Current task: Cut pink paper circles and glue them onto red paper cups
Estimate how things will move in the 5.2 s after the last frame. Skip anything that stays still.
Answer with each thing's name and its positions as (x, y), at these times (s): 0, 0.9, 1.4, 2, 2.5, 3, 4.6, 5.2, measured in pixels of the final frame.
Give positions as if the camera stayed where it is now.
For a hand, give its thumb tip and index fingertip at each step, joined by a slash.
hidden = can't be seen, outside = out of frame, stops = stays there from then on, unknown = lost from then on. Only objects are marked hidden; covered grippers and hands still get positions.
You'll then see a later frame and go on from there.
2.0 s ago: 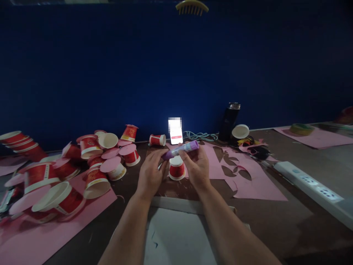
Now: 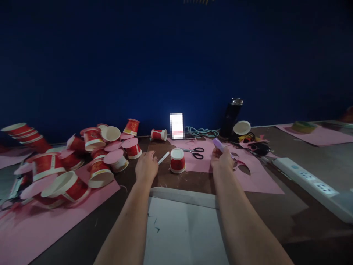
red paper cup: (177, 161) (177, 161) (169, 162) stops
pink paper circle: hidden hidden hidden hidden hidden hidden (174, 143) (176, 135)
white and orange pen: (162, 159) (156, 156) (154, 153) stops
left hand: (155, 156)/(154, 151) (152, 161)/(151, 156) (176, 171)/(170, 156) (154, 143)/(156, 145) (164, 136)/(167, 146) (169, 138)/(170, 146) (168, 138)/(169, 145) (156, 137)/(160, 140)
right hand: (227, 145)/(225, 147) (191, 153)/(187, 150) (183, 157)/(180, 154) (185, 153)/(185, 153) stops

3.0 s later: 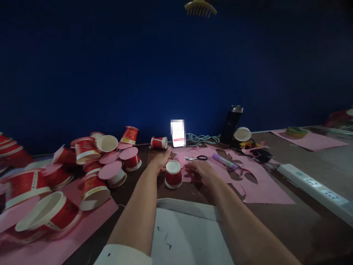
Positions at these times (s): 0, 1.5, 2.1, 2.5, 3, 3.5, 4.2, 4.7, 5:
pink paper circle: hidden (177, 152) (181, 145) (174, 155) (173, 162) (173, 165) (172, 164) (172, 167) (174, 167)
left hand: (171, 147)/(172, 155) (171, 147)/(171, 154) (161, 147)/(164, 150) (166, 154)/(162, 162) (168, 160)/(163, 165) (168, 165)/(163, 168) (167, 165)/(163, 168) (170, 165)/(165, 168) (172, 165)/(165, 170)

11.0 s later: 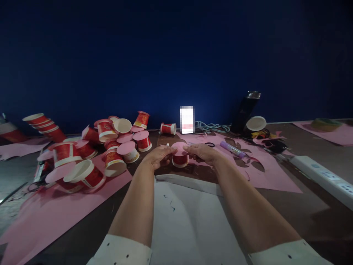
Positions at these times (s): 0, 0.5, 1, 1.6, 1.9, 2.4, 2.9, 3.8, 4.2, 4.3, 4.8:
right hand: (183, 147)/(186, 155) (180, 151)/(188, 155) (183, 146)/(188, 153) (185, 141)/(188, 146) (184, 143)/(187, 147) (184, 139)/(186, 146) (181, 142)/(183, 145) (180, 143)/(183, 146) (179, 143)/(182, 147) (179, 143)/(182, 147) (181, 139)/(183, 147)

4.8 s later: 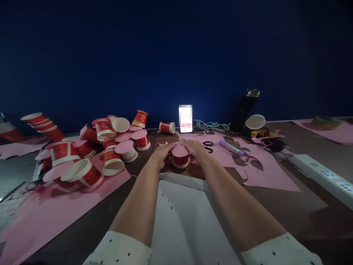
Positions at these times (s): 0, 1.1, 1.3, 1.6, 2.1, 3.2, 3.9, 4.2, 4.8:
right hand: (179, 138)/(181, 146) (182, 136)/(182, 145) (188, 134)/(189, 142) (187, 143)/(186, 148) (185, 147)/(183, 145) (183, 148)/(181, 146) stops

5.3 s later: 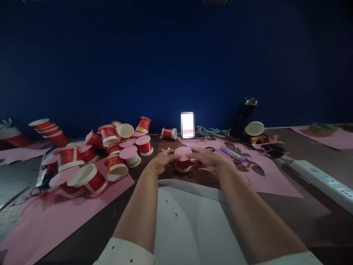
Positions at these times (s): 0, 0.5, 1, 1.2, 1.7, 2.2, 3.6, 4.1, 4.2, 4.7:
red paper cup: (183, 163) (183, 163) (183, 163) (183, 163) (183, 163) (183, 163) (185, 155) (180, 146) (178, 146) (182, 150)
pink paper circle: (183, 153) (183, 153) (183, 154) (183, 153) (183, 153) (183, 153) (185, 147) (180, 137) (177, 135) (183, 139)
left hand: (183, 155)/(179, 152) (182, 155)/(178, 152) (179, 154)/(177, 152) (179, 154)/(177, 151) (179, 152)/(178, 151) (179, 150)/(179, 151) (182, 156)/(183, 148) (183, 149)/(180, 143) (179, 146)/(179, 146) (182, 149)/(182, 151)
right hand: (186, 154)/(185, 153) (187, 152)/(185, 151) (188, 150)/(185, 151) (188, 150)/(185, 151) (187, 148)/(184, 150) (188, 145)/(184, 152) (192, 139)/(188, 147) (195, 136)/(186, 142) (195, 136)/(186, 143) (196, 136)/(191, 133)

